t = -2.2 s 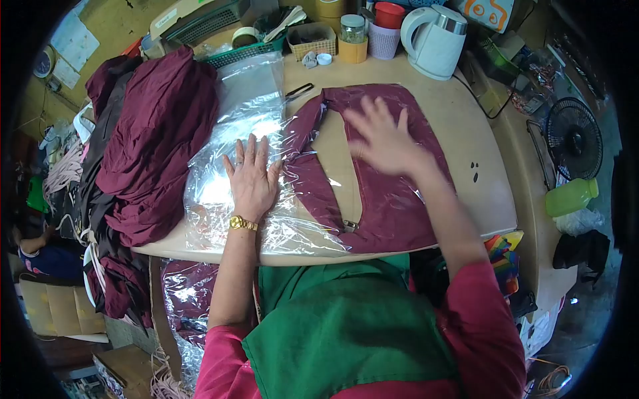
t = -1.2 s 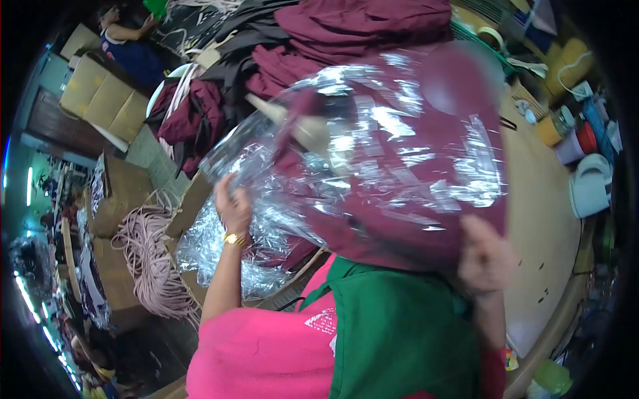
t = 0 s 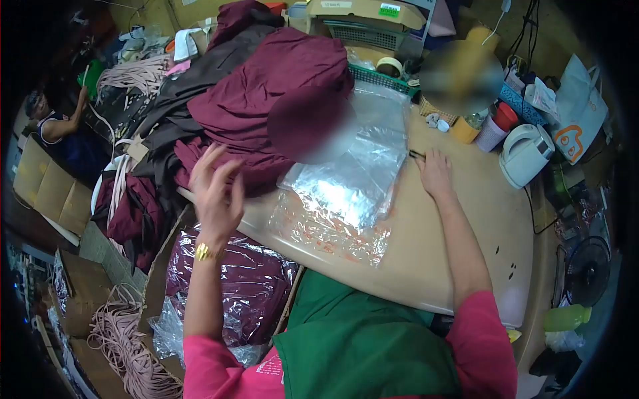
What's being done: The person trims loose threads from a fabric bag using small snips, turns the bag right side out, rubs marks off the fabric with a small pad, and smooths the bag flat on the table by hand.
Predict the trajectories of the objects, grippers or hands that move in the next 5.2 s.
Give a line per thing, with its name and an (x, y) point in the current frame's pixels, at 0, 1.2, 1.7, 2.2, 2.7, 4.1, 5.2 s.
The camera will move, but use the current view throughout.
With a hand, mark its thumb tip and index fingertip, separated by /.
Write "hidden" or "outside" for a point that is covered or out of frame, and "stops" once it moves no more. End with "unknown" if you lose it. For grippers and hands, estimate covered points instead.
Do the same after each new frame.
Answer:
small black thread snips: (417, 156) (476, 194) (468, 214) (458, 237) (444, 261) (461, 270) (469, 272)
maroon fabric bag with black lining: (270, 90) (282, 89) (387, 206) (421, 250) (419, 251) (427, 245) (425, 250)
left hand: (235, 177)/(238, 163) (278, 72)/(274, 67) (433, 276)/(440, 244) (383, 264)/(387, 247) (366, 196)/(347, 162) (447, 275)/(448, 272) (437, 248)/(432, 270)
right hand: (422, 163)/(427, 154) (468, 197)/(465, 194) (448, 241)/(444, 223) (482, 278)/(477, 272) (436, 261)/(440, 255) (446, 266)/(452, 263) (461, 271)/(472, 267)

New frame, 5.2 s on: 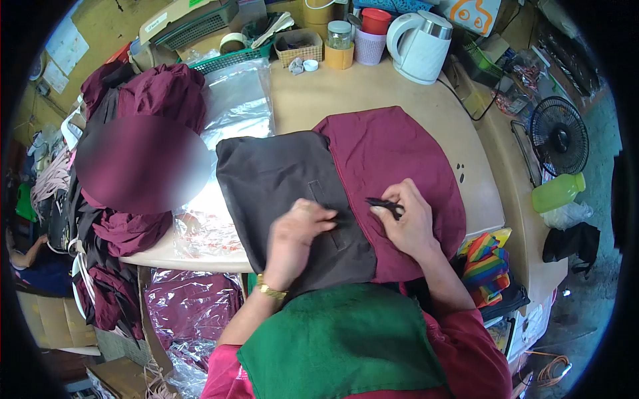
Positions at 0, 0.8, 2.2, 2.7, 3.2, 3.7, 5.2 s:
small black thread snips: (385, 205) (382, 206) (321, 157) (329, 183) (333, 182) (341, 181) (386, 138)
maroon fabric bag with black lining: (341, 198) (338, 202) (341, 218) (336, 225) (341, 225) (345, 230) (355, 213)
right hand: (375, 208)/(387, 198) (376, 206)/(378, 200) (293, 163)/(292, 117) (298, 174)/(298, 158) (304, 181)/(317, 183) (308, 191)/(317, 169) (364, 127)/(366, 142)

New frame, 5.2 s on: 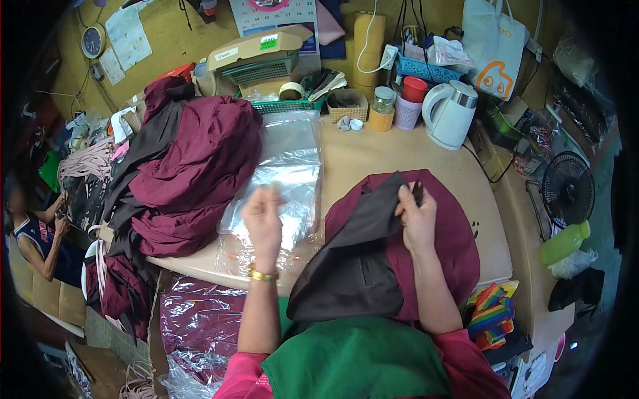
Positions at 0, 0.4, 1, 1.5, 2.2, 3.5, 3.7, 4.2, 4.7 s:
small black thread snips: (417, 195) (416, 183) (413, 199) (414, 202) (356, 220) (392, 174) (390, 178) (440, 155) (405, 211)
maroon fabric bag with black lining: (387, 251) (382, 253) (384, 252) (384, 252) (382, 250) (402, 241) (401, 242) (406, 232) (406, 241)
left hand: (273, 184)/(281, 205) (334, 226)/(324, 214) (324, 210)/(324, 216) (334, 216)/(328, 216) (324, 212)/(329, 218) (278, 199)/(277, 195) (313, 206)/(296, 180) (289, 206)/(294, 218) (329, 207)/(331, 215)
right hand: (402, 185)/(402, 196) (399, 175)/(396, 185) (399, 191)/(395, 196) (397, 195)/(395, 198) (354, 224)/(362, 217) (373, 175)/(371, 177) (371, 178)/(368, 181) (424, 148)/(417, 149) (390, 191)/(395, 186)

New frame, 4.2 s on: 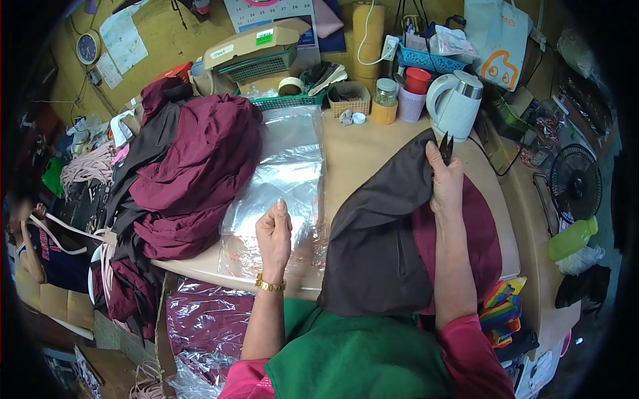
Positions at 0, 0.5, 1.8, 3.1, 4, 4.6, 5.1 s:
small black thread snips: (446, 151) (410, 212) (322, 202) (316, 205) (351, 190) (365, 199) (377, 208)
maroon fabric bag with black lining: (411, 231) (411, 244) (405, 237) (400, 240) (405, 234) (417, 230) (417, 223)
left hand: (289, 207)/(296, 219) (332, 207)/(334, 215) (290, 205)/(297, 208) (284, 206)/(292, 210) (334, 222)/(332, 230) (350, 210)/(331, 198) (314, 207)/(317, 212)
right hand: (429, 144)/(422, 145) (394, 191)/(399, 186) (329, 207)/(321, 195) (322, 210)/(315, 198) (343, 190)/(348, 182) (353, 191)/(352, 183) (367, 208)/(374, 195)

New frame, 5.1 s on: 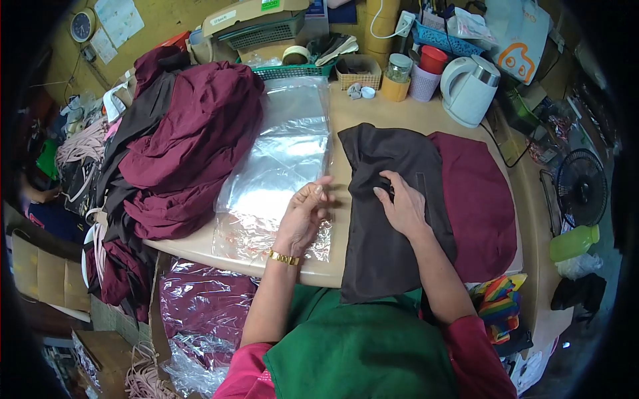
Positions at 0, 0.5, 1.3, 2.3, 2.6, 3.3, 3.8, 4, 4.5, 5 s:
small black thread snips: (387, 190) (389, 188) (343, 191) (383, 157) (384, 161) (376, 190) (405, 169) (411, 165) (382, 180) (387, 177)
maroon fabric bag with black lining: (429, 209) (429, 211) (420, 209) (429, 191) (430, 192) (434, 196) (441, 190) (437, 185) (437, 192) (435, 193)
left hand: (319, 185)/(323, 191) (347, 195)/(339, 207) (326, 182)/(331, 193) (336, 223)/(333, 236) (354, 182)/(334, 166) (354, 217)/(341, 198) (343, 280)/(347, 275) (357, 213)/(355, 190) (342, 215)/(347, 221) (337, 259)/(333, 266)
right hand: (377, 189)/(385, 176) (380, 187)/(386, 181) (349, 197)/(344, 187) (377, 160)/(384, 155) (379, 160)/(387, 158) (364, 190)/(372, 174) (389, 172)/(390, 169) (397, 167)/(395, 166) (375, 171)/(383, 167) (375, 170)/(380, 171)

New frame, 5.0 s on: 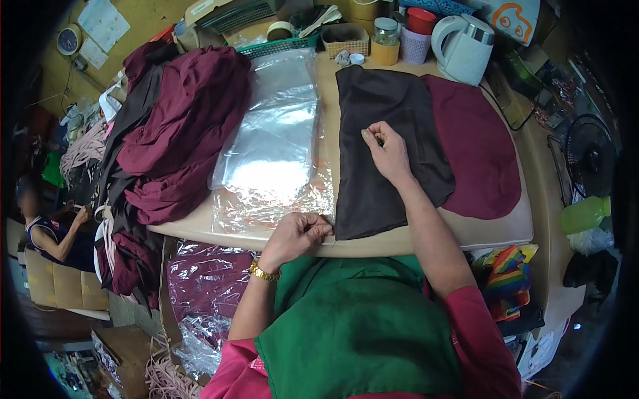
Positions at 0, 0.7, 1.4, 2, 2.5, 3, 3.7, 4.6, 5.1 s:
small black thread snips: (377, 139) (376, 138) (376, 140) (349, 217) (352, 216) (350, 221) (385, 174) (372, 223) (385, 226)
maroon fabric bag with black lining: (429, 152) (424, 150) (422, 146) (419, 145) (418, 146) (417, 144) (425, 146) stops
left hand: (328, 226)/(325, 234) (336, 218)/(329, 201) (320, 213)/(327, 217) (326, 215)/(334, 218) (329, 216)/(336, 218) (326, 214)/(333, 218) (266, 206)/(278, 220) (312, 205)/(314, 219) (349, 215)/(340, 229)
right hand: (364, 131)/(369, 133) (364, 133)/(369, 135) (364, 139)/(367, 135) (358, 223)/(358, 215) (363, 216)/(368, 213) (357, 226)/(363, 223) (376, 176)/(381, 167) (356, 234)/(362, 213) (372, 233)/(379, 223)

